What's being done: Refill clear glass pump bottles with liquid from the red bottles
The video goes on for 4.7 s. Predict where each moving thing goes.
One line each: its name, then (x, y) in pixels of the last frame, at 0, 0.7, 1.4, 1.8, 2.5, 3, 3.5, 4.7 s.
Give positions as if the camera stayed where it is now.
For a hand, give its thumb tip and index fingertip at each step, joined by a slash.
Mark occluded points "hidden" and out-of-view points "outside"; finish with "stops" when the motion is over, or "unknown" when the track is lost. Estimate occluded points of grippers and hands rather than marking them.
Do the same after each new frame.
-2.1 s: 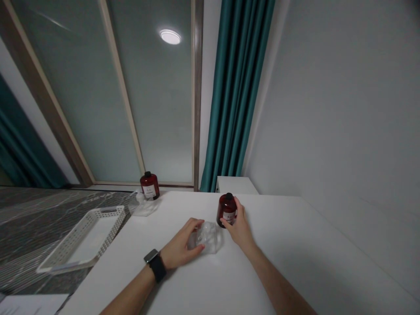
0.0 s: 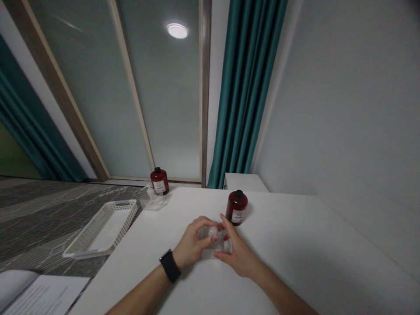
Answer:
left hand: (219, 237)/(218, 228) (213, 238)/(214, 213) (210, 233)/(211, 211) (210, 232)/(211, 211) (211, 231)/(211, 209) (209, 231)/(212, 211) (209, 229)/(210, 211) (212, 248)/(215, 225)
right hand: (216, 253)/(220, 215) (220, 248)/(225, 213) (221, 251)/(222, 214) (221, 250)/(222, 213) (220, 251)/(222, 213) (221, 251)/(223, 214) (221, 251)/(223, 214) (221, 237)/(218, 226)

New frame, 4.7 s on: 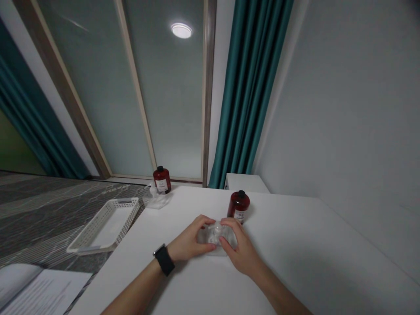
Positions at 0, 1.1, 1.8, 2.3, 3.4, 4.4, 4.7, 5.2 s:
white pump head with tube: (218, 229) (235, 220) (239, 223) (266, 218) (256, 223) (256, 221) (257, 221) (258, 218)
right hand: (222, 237)/(219, 226) (237, 222)/(237, 210) (241, 225)/(240, 220) (261, 214)/(267, 214) (258, 229)/(256, 219) (259, 228)/(254, 219) (260, 227)/(256, 218) (245, 223)/(240, 218)

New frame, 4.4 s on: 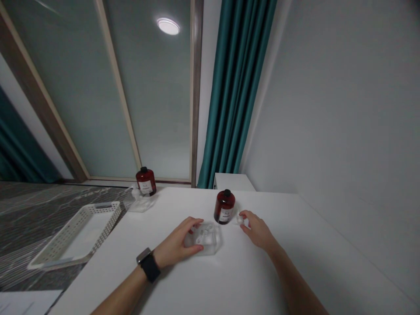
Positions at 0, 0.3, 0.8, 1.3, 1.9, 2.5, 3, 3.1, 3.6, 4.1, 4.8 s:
red bottle with white label: (224, 207) (224, 207) (224, 207) (224, 207) (224, 207) (205, 207) (188, 218) (187, 218) (188, 228) (190, 233) (194, 235)
clear glass bottle: (205, 239) (205, 239) (204, 240) (204, 239) (210, 240) (210, 240) (219, 223) (218, 221) (213, 218) stops
black bottle cap: (227, 192) (227, 192) (227, 192) (227, 192) (227, 194) (205, 193) (188, 202) (187, 203) (189, 211) (191, 216) (197, 218)
left hand: (199, 247)/(204, 223) (199, 246)/(204, 223) (199, 247)/(204, 222) (200, 242)/(203, 220) (227, 202)/(224, 187) (210, 203)/(209, 192) (190, 212)/(188, 198) (189, 214)/(187, 199) (191, 223)/(189, 206) (196, 231)/(189, 213) (198, 238)/(192, 214)
right hand: (244, 225)/(240, 217) (245, 224)/(242, 216) (231, 222)/(226, 217) (213, 250)/(209, 231) (214, 251)/(209, 231) (215, 249)/(210, 230) (223, 228)/(221, 215) (222, 225)/(220, 212) (233, 218)/(231, 210) (240, 217)/(233, 214) (197, 219)/(198, 204)

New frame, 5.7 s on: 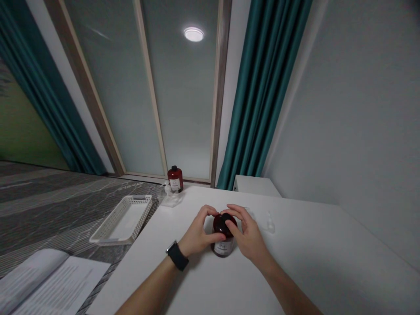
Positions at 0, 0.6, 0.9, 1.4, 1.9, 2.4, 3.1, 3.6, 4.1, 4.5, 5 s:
black bottle cap: (226, 218) (227, 218) (228, 218) (226, 218) (227, 217) (227, 217) (227, 216) (227, 216) (227, 216) (227, 217) (247, 213)
left hand: (225, 234)/(218, 217) (214, 220)/(216, 207) (215, 221)/(218, 206) (208, 219)/(215, 206) (209, 221)/(217, 207) (207, 221)/(216, 208) (208, 221)/(216, 207) (207, 221)/(215, 207) (206, 221)/(216, 208) (204, 218)/(212, 208) (222, 227)/(223, 211)
right hand: (227, 221)/(226, 207) (237, 225)/(233, 215) (240, 228)/(232, 218) (239, 228)/(232, 215) (240, 228)/(234, 216) (239, 227)/(231, 214) (235, 230)/(229, 218) (233, 230)/(229, 215) (228, 224)/(227, 210) (227, 220)/(224, 213) (248, 218)/(252, 215)

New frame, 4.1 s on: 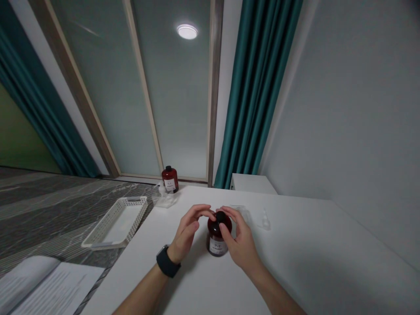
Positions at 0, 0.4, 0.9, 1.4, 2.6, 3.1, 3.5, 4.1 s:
black bottle cap: (220, 216) (221, 216) (241, 212) (254, 218) (254, 213) (251, 207) stops
left hand: (199, 221)/(209, 208) (197, 219)/(206, 208) (216, 227)/(217, 211) (219, 232)/(219, 213) (219, 230)/(218, 213) (219, 231)/(218, 213) (217, 230)/(218, 213) (212, 223)/(212, 217)
right hand: (222, 223)/(221, 210) (221, 220)/(218, 212) (242, 216)/(246, 213) (254, 221)/(260, 216) (255, 216)/(253, 213) (253, 210)/(250, 205) (259, 203)/(254, 198) (232, 235)/(227, 223)

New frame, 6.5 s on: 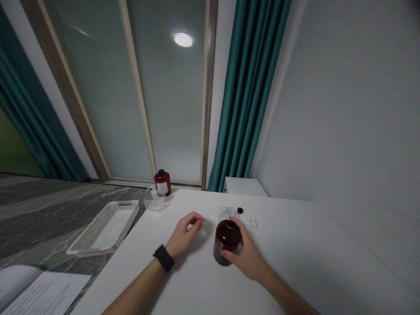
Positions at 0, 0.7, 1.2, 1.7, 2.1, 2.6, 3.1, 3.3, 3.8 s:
red bottle with white label: (226, 243) (249, 241) (243, 236) (230, 223) (231, 223) (231, 223) (233, 226) (233, 226) (237, 233)
clear glass bottle: (228, 216) (229, 219) (214, 227) (204, 225) stops
left hand: (203, 220)/(204, 223) (228, 227)/(224, 206) (210, 236)/(211, 215) (201, 233)/(200, 213) (206, 232)/(201, 210) (208, 233)/(203, 210) stops
right hand: (225, 253)/(229, 220) (249, 247)/(254, 220) (242, 241)/(248, 217) (226, 225)/(237, 204) (230, 224)/(238, 206) (227, 226)/(233, 209) (228, 230)/(237, 209) (227, 230)/(237, 208) (230, 237)/(236, 212)

